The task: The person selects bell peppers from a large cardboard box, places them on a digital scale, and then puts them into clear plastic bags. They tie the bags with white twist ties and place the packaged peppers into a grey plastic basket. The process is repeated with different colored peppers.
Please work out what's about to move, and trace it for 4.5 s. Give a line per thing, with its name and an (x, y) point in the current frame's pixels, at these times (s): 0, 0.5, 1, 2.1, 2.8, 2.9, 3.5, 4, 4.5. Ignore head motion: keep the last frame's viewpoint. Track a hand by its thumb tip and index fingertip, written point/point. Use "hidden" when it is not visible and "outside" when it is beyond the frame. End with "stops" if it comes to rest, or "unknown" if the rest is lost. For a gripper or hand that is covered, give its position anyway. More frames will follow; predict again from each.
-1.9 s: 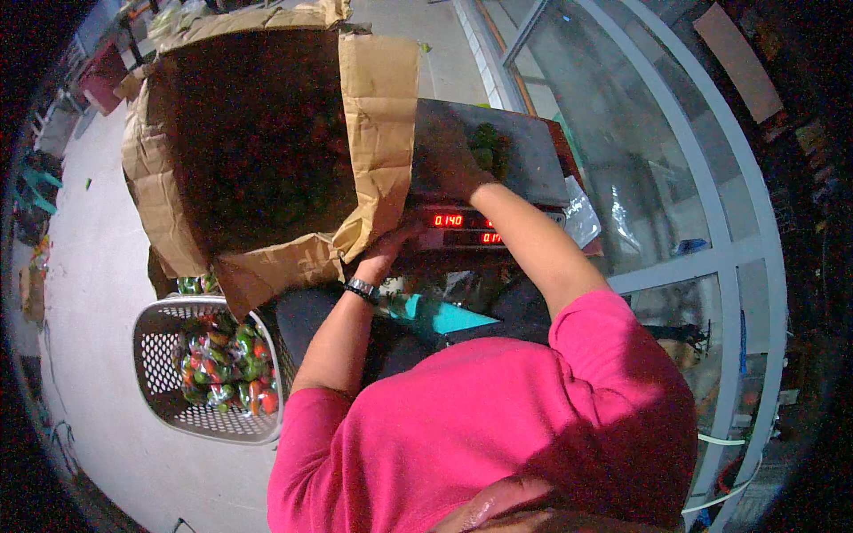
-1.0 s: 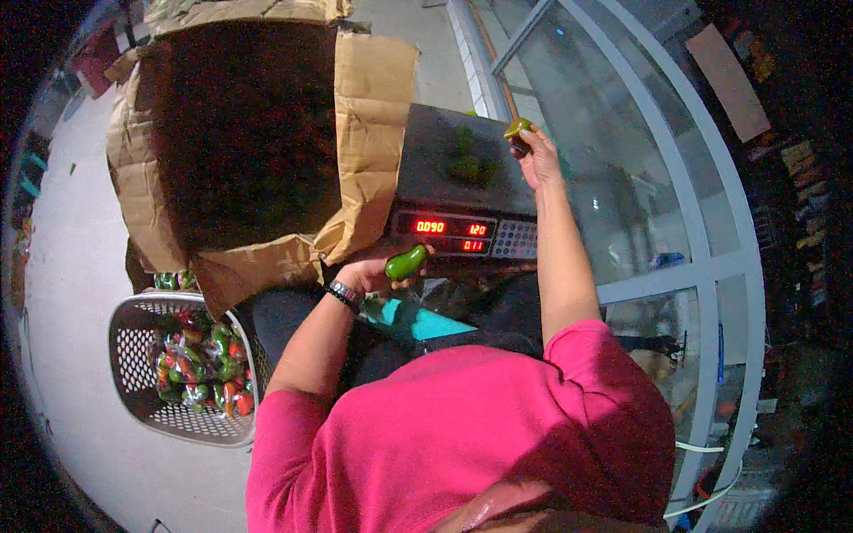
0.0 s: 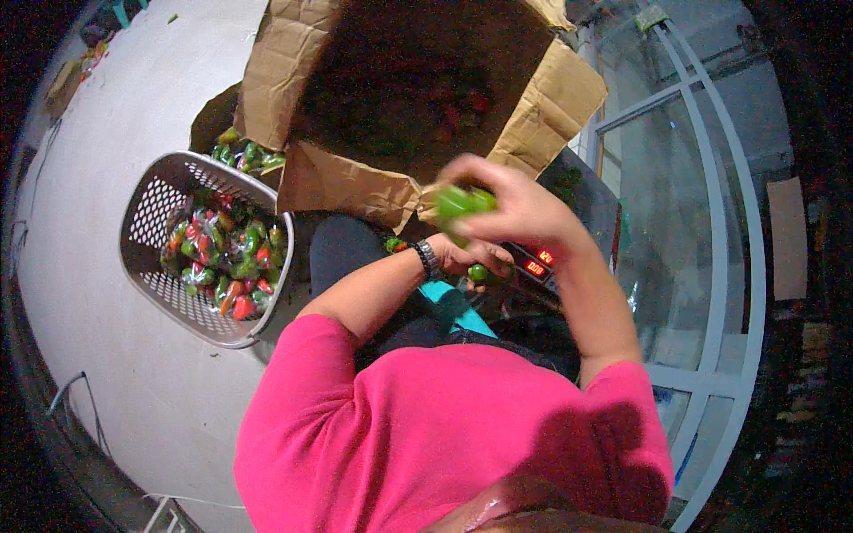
bright red pepper: hidden hidden hidden hidden hidden (396, 105) (645, 221) (652, 259) (605, 272)
red pepper with green end: hidden hidden hidden hidden hidden (402, 134) (614, 202) (628, 226) (605, 250)
long green and orange pepper: hidden hidden hidden hidden hidden (421, 146) (626, 233) (632, 267) (588, 285)
left hand: (503, 276)/(514, 277) (502, 274)/(511, 276) (504, 273)/(512, 278) (501, 270)/(511, 274) (501, 278)/(509, 282) (501, 281)/(505, 284) (493, 284)/(500, 280) (472, 282)/(495, 278) (592, 282)/(639, 223)
right hand: (461, 233)/(447, 188) (416, 99)/(434, 78) (440, 107)/(447, 78) (425, 115)/(450, 95) (394, 159)/(407, 152) (383, 118)/(386, 124) (666, 221)/(635, 199) (674, 269)/(647, 235) (638, 244)/(591, 227)

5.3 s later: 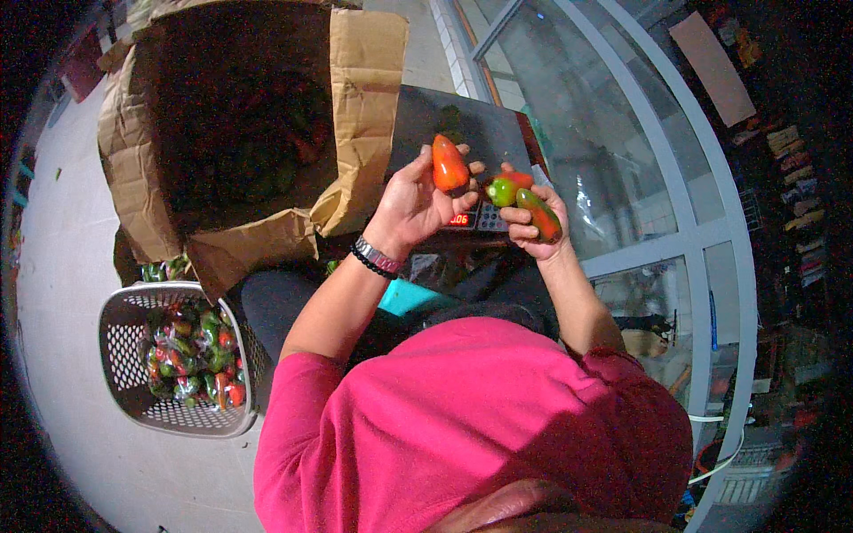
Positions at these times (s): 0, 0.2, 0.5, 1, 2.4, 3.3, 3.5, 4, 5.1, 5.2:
bright red pepper: (449, 164) (443, 163) (451, 156) hidden (443, 180) (442, 179) (444, 179) (443, 182) (460, 203) (457, 197)
red pepper with green end: (508, 187) (516, 172) (505, 179) (463, 188) (479, 146) stops
long green and orange pepper: (538, 215) (537, 208) (526, 218) (497, 229) (534, 166) (515, 120) (525, 139) (533, 147) (484, 119) (481, 120)
left hand: (427, 143)/(466, 148) (423, 144)/(461, 148) (451, 159)/(461, 150) (445, 159)/(476, 184) (437, 176)/(450, 181) (439, 173)/(451, 182) (440, 174)/(452, 183) (441, 175)/(452, 184) (464, 201)/(471, 180) (461, 196)/(467, 176)
right hand: (535, 179)/(504, 164) (542, 165)/(503, 166) (534, 165)/(495, 182) (483, 196)/(479, 178) (550, 149)/(524, 141) (534, 108)/(514, 102) (543, 130)/(520, 120) (544, 136)/(522, 126) (496, 105)/(493, 108) (493, 106)/(491, 110)

